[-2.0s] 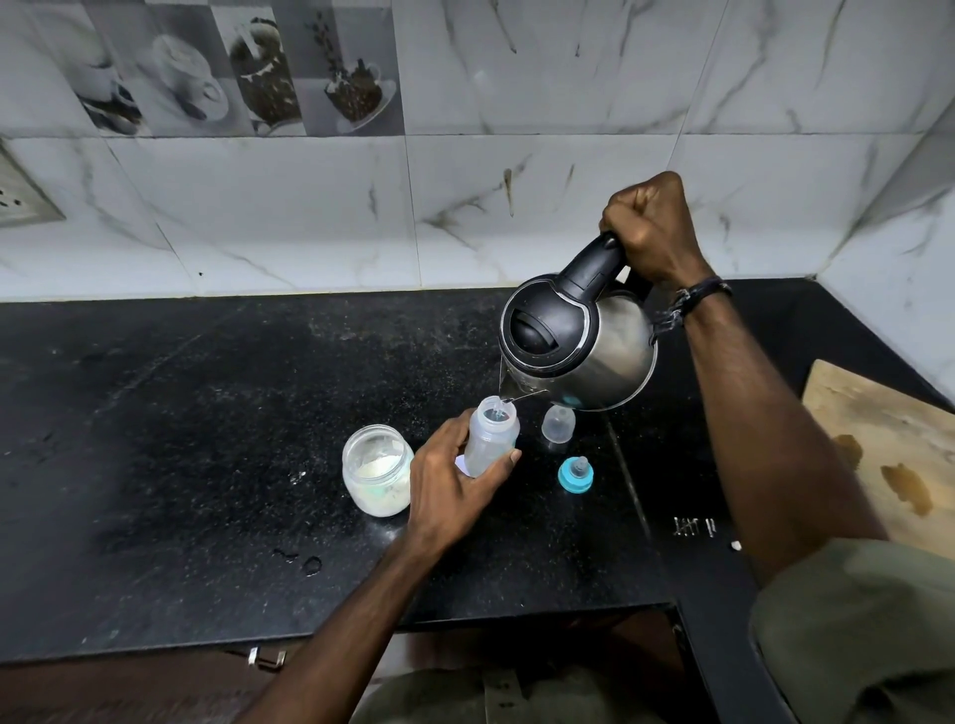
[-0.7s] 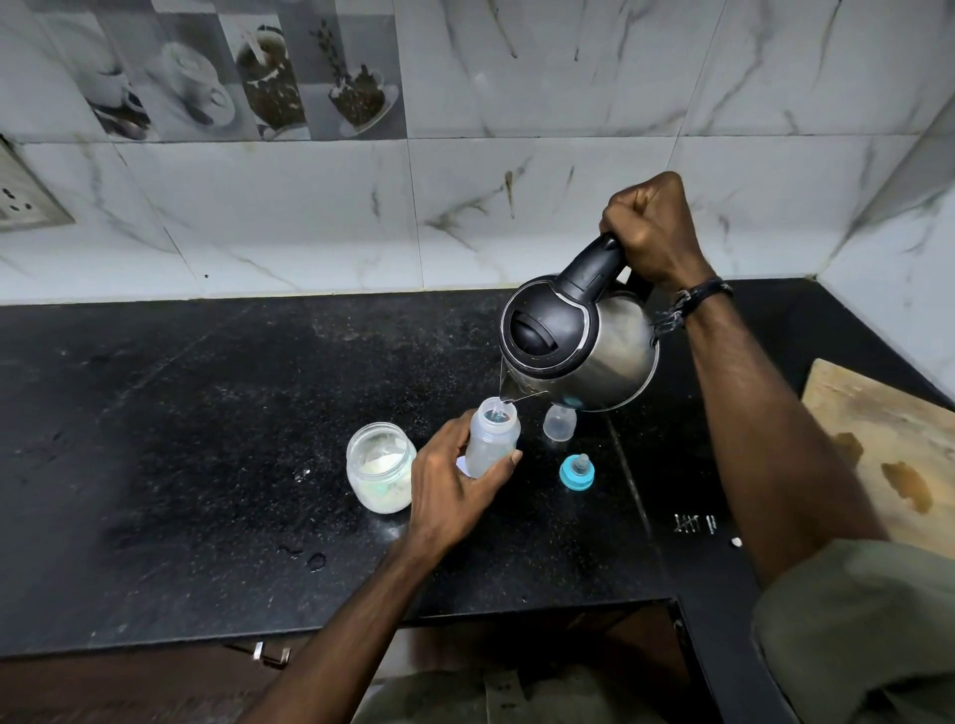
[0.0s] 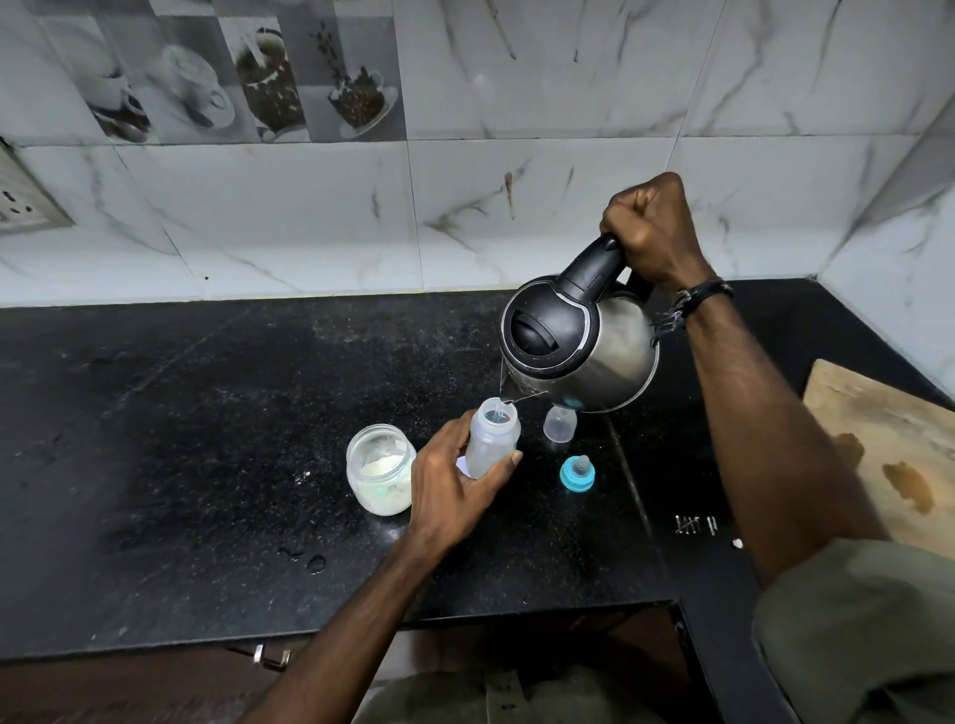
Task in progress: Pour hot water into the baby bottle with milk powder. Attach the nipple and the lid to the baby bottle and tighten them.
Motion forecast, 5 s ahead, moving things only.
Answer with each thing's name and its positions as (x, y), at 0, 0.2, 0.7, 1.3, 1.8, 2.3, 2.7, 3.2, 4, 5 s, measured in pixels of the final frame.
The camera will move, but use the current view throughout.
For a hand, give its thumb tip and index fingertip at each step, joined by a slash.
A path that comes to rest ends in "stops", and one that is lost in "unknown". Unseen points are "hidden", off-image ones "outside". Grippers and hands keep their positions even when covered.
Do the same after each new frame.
stainless steel electric kettle: (583, 340) (583, 341) (585, 340) (587, 341) (585, 341) (580, 335) (572, 316) (538, 293) (497, 294) (500, 295)
translucent baby bottle: (492, 439) (492, 439) (492, 437) (494, 439) (493, 436) (491, 423) (499, 417) (499, 410) (492, 403) (495, 394)
left hand: (514, 453)/(488, 412) (515, 453)/(491, 412) (514, 451)/(490, 411) (515, 451)/(489, 409) (515, 449)/(491, 408) (512, 433)/(492, 398) (522, 426)/(502, 394) (519, 418)/(495, 387) (505, 410)/(488, 384) (511, 405)/(495, 369)
right hand: (606, 220)/(625, 249) (606, 222)/(623, 248) (607, 221)/(625, 246) (609, 221)/(625, 247) (609, 225)/(624, 253) (618, 223)/(630, 248) (629, 206)/(646, 241) (604, 214)/(615, 243) (559, 239)/(550, 259) (566, 250)/(560, 264)

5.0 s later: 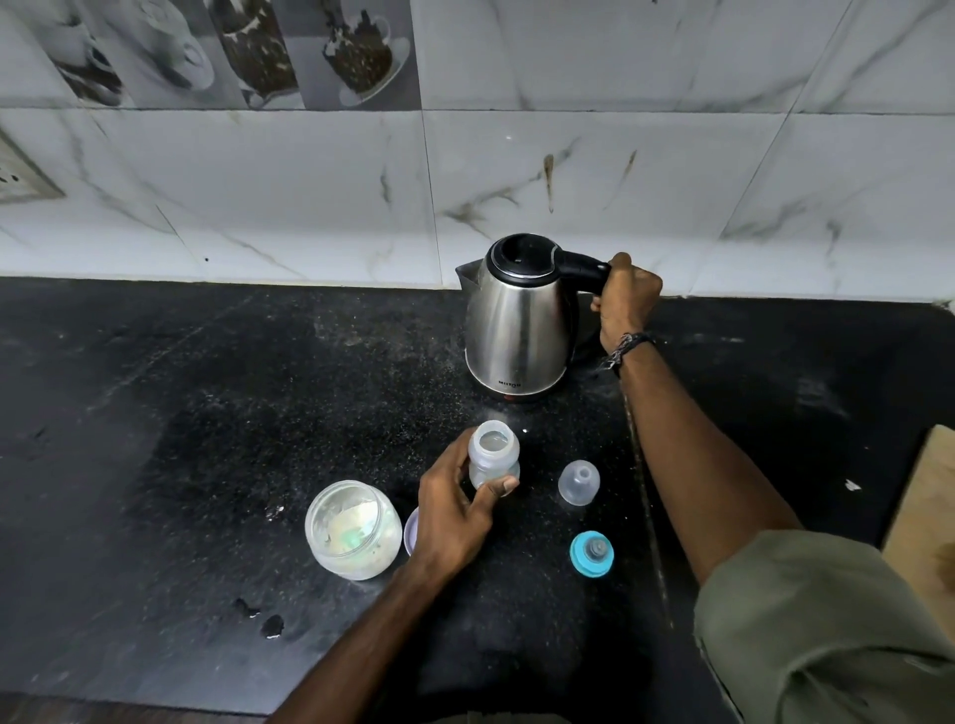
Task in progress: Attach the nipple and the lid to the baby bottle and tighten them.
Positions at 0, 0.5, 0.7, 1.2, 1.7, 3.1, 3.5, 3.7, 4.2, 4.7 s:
translucent baby bottle: (494, 458) (492, 473) (497, 485) (495, 526) (485, 546) (475, 565) (476, 568) (479, 567) (482, 566) (490, 560)
bottle nipple with turquoise ring: (592, 552) (592, 552) (592, 552) (589, 549) (581, 513) (485, 533) (484, 535) (485, 537) (489, 538) (504, 527)
left hand: (513, 473)/(497, 427) (512, 491)/(492, 439) (519, 510)/(499, 458) (520, 555)/(498, 491) (512, 573)/(492, 516) (499, 576)/(487, 520) (496, 575)/(488, 513) (493, 574)/(488, 515) (497, 570)/(491, 506) (500, 576)/(496, 516)
right hand: (612, 265)/(600, 285) (652, 342)/(647, 336) (647, 401)/(636, 393) (553, 568)/(586, 514) (561, 536)/(584, 493) (488, 564)/(472, 478) (504, 557)/(460, 485) (508, 560)/(465, 483) (479, 588)/(470, 466) (505, 564)/(473, 470)

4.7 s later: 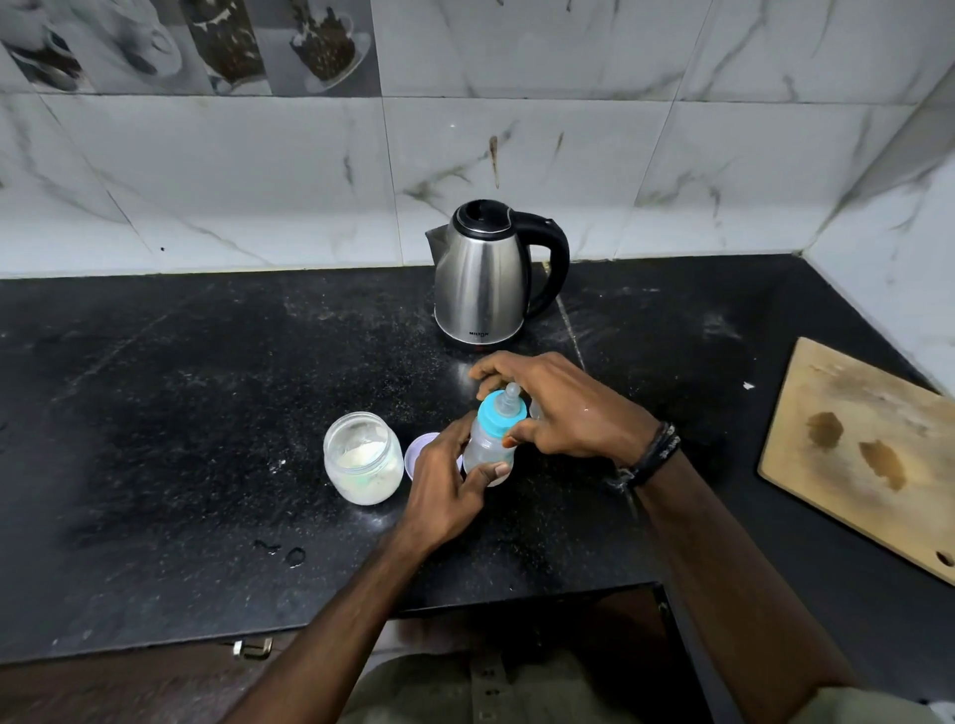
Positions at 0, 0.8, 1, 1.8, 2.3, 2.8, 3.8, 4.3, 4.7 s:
translucent baby bottle: (491, 449) (486, 456) (485, 456) (479, 458) (483, 466) (476, 458) (505, 460) (476, 432) (477, 428)
bottle nipple with turquoise ring: (503, 411) (496, 421) (495, 420) (485, 424) (489, 430) (483, 423) (513, 420) (486, 390) (478, 384)
left hand: (502, 457)/(491, 418) (504, 458)/(490, 423) (503, 455)/(486, 416) (498, 454)/(483, 414) (498, 464)/(482, 421) (494, 458)/(475, 412) (515, 463)/(507, 416) (477, 437)/(480, 388) (490, 426)/(479, 386)
right hand: (506, 439)/(474, 370) (486, 450)/(479, 374) (499, 450)/(474, 378) (502, 454)/(484, 348) (459, 451)/(497, 365) (483, 452)/(491, 354) (501, 438)/(478, 384) (461, 408)/(472, 354) (467, 411)/(473, 348)

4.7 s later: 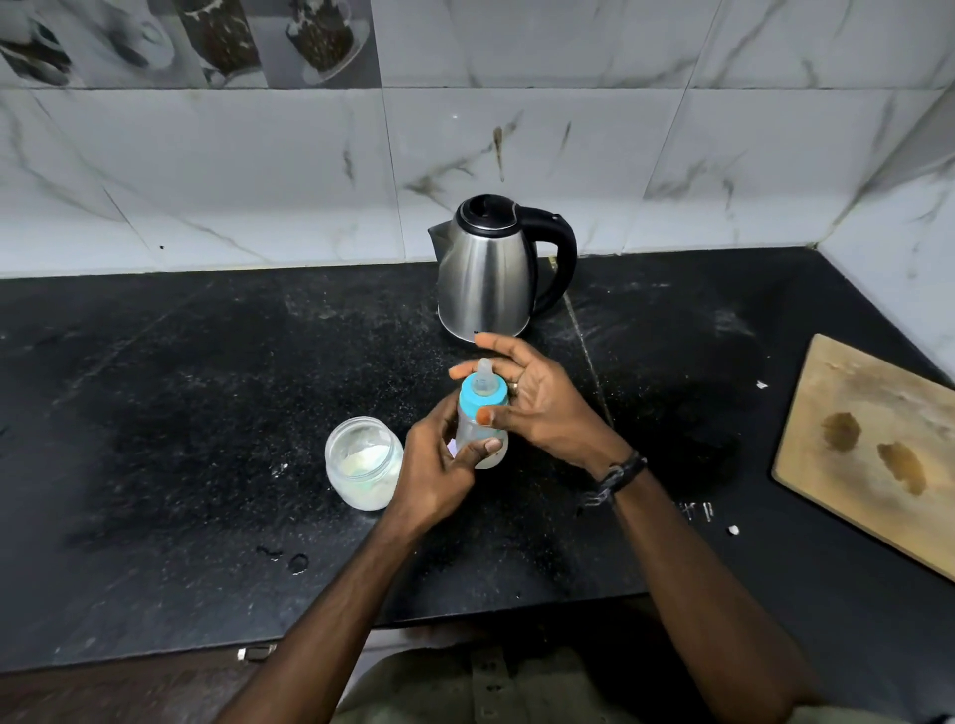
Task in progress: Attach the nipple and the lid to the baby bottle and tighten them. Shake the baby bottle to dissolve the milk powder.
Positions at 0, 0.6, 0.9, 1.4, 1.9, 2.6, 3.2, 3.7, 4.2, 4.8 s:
translucent baby bottle: (482, 434) (476, 433) (473, 433) (481, 439) (485, 442) (490, 438) (493, 434) (489, 437) (487, 435) (511, 432)
bottle nipple with turquoise ring: (483, 393) (482, 392) (482, 392) (485, 401) (490, 404) (493, 410) (497, 406) (494, 407) (498, 404) (520, 400)
clear dome bottle cap: (558, 408) (558, 408) (558, 408) (555, 404) (551, 376) (501, 387) (503, 386) (502, 389) (503, 386) (525, 380)
left hand: (495, 433)/(484, 391) (474, 433)/(469, 384) (475, 434)/(468, 386) (502, 441)/(483, 396) (504, 446)/(487, 398) (510, 437)/(488, 397) (505, 433)/(490, 392) (500, 435)/(483, 389) (499, 438)/(483, 395) (525, 456)/(490, 399)
right hand: (472, 419)/(478, 352) (465, 414)/(480, 352) (458, 417)/(479, 355) (533, 416)/(565, 373) (541, 392)/(553, 351) (507, 406)/(498, 349) (511, 406)/(500, 354) (502, 415)/(503, 364) (499, 419)/(502, 351) (488, 433)/(504, 391)

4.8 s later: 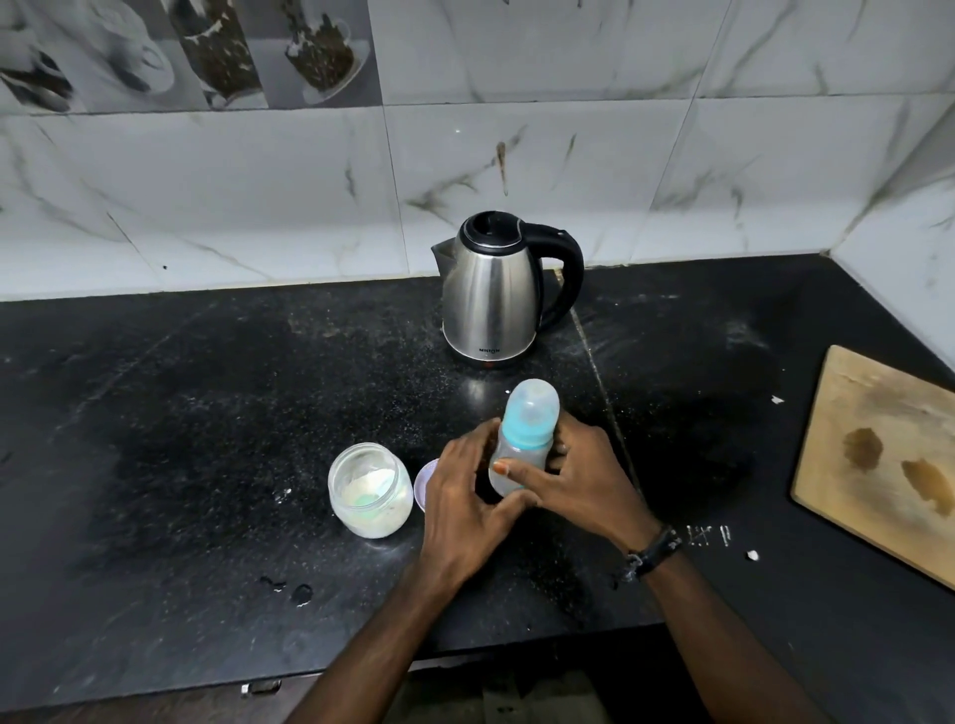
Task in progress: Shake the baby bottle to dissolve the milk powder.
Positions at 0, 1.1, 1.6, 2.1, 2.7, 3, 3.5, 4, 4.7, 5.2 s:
translucent baby bottle: (519, 461) (549, 447) (546, 450) (543, 441) (540, 452) (539, 442) (542, 441) (546, 439) (547, 442) (545, 447)
bottle nipple with turquoise ring: (528, 427) (567, 403) (560, 410) (564, 402) (552, 407) (565, 400) (569, 402) (574, 394) stops
clear dome bottle cap: (533, 408) (574, 384) (567, 392) (574, 385) (557, 388) (576, 381) (582, 382) (585, 376) stops
left hand: (534, 486)/(496, 424) (489, 520)/(490, 520) stops
right hand: (495, 463)/(511, 417) (530, 429)/(546, 417) (521, 447)/(537, 421) (521, 445)/(538, 414) (514, 449)/(537, 418) (520, 449)/(540, 416) (520, 450)/(541, 417) (529, 444)/(546, 418) (537, 425)/(544, 414) (539, 428)/(541, 413)

